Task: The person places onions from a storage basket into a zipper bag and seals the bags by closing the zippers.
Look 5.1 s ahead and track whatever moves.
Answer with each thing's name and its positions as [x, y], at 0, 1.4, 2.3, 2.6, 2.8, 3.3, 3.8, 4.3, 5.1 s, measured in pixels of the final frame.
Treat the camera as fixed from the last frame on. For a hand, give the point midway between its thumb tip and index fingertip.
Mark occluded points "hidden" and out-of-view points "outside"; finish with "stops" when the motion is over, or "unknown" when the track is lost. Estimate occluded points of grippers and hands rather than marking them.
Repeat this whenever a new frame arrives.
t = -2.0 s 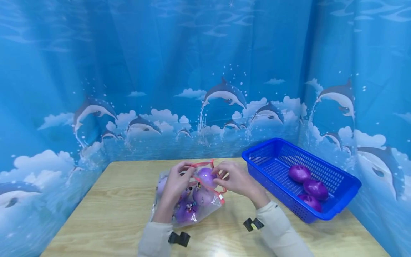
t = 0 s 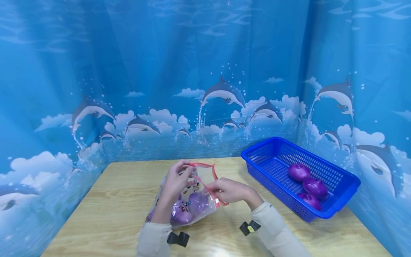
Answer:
purple onion: [299, 172] [299, 173] [294, 169] [290, 168] [288, 168] [289, 169] [286, 168] [277, 161] [263, 155]
right hand: [208, 196] [290, 168] [289, 170] unknown

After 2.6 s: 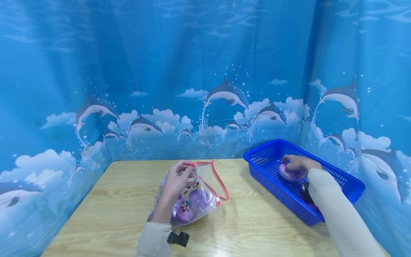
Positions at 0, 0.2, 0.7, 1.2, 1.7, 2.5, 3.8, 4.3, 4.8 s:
purple onion: [293, 171] [291, 171] [292, 171] [289, 171] [280, 163] [266, 158] [241, 163] [228, 173] [224, 177]

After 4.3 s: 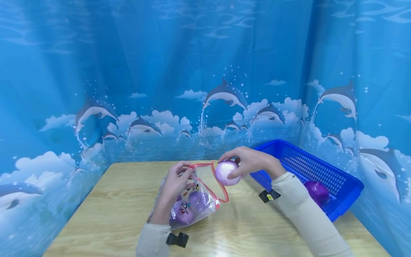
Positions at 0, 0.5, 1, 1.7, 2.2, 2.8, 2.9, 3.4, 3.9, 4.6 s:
purple onion: [227, 173] [223, 177] [219, 179] [211, 180] [206, 178] [196, 181] [196, 181] [198, 185] [198, 185] [190, 193]
right hand: [222, 171] [216, 177] [213, 178] [207, 178] [207, 177] [204, 180] [204, 180] [203, 179] [203, 179] [202, 185]

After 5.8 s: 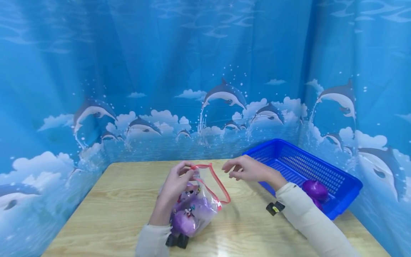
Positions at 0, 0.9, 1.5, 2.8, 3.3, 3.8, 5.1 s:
purple onion: [315, 191] [315, 191] [312, 189] [297, 180] [299, 179] [294, 175] [279, 162]
right hand: [225, 173] [288, 175] [303, 184] [293, 179] [293, 179] [288, 174] [273, 161]

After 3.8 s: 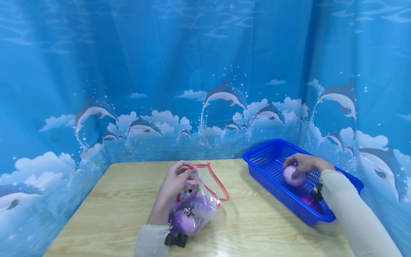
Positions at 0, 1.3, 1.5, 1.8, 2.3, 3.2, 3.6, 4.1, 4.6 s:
purple onion: [295, 176] [279, 162] [275, 162] [269, 162] [261, 164] [241, 170] [232, 170] [225, 173] [218, 175]
right hand: [289, 174] [273, 161] [269, 161] [263, 160] [255, 162] [235, 169] [226, 170] [218, 172] [212, 175]

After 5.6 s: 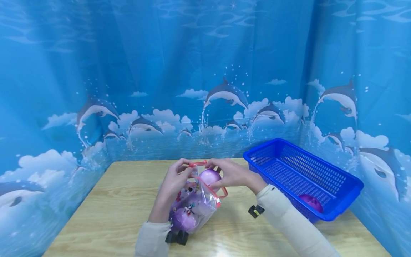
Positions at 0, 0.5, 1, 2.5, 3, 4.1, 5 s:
purple onion: [210, 180] [206, 181] [203, 181] stops
right hand: [206, 179] [205, 180] [202, 179] [211, 176] [216, 174] [283, 180] [297, 195]

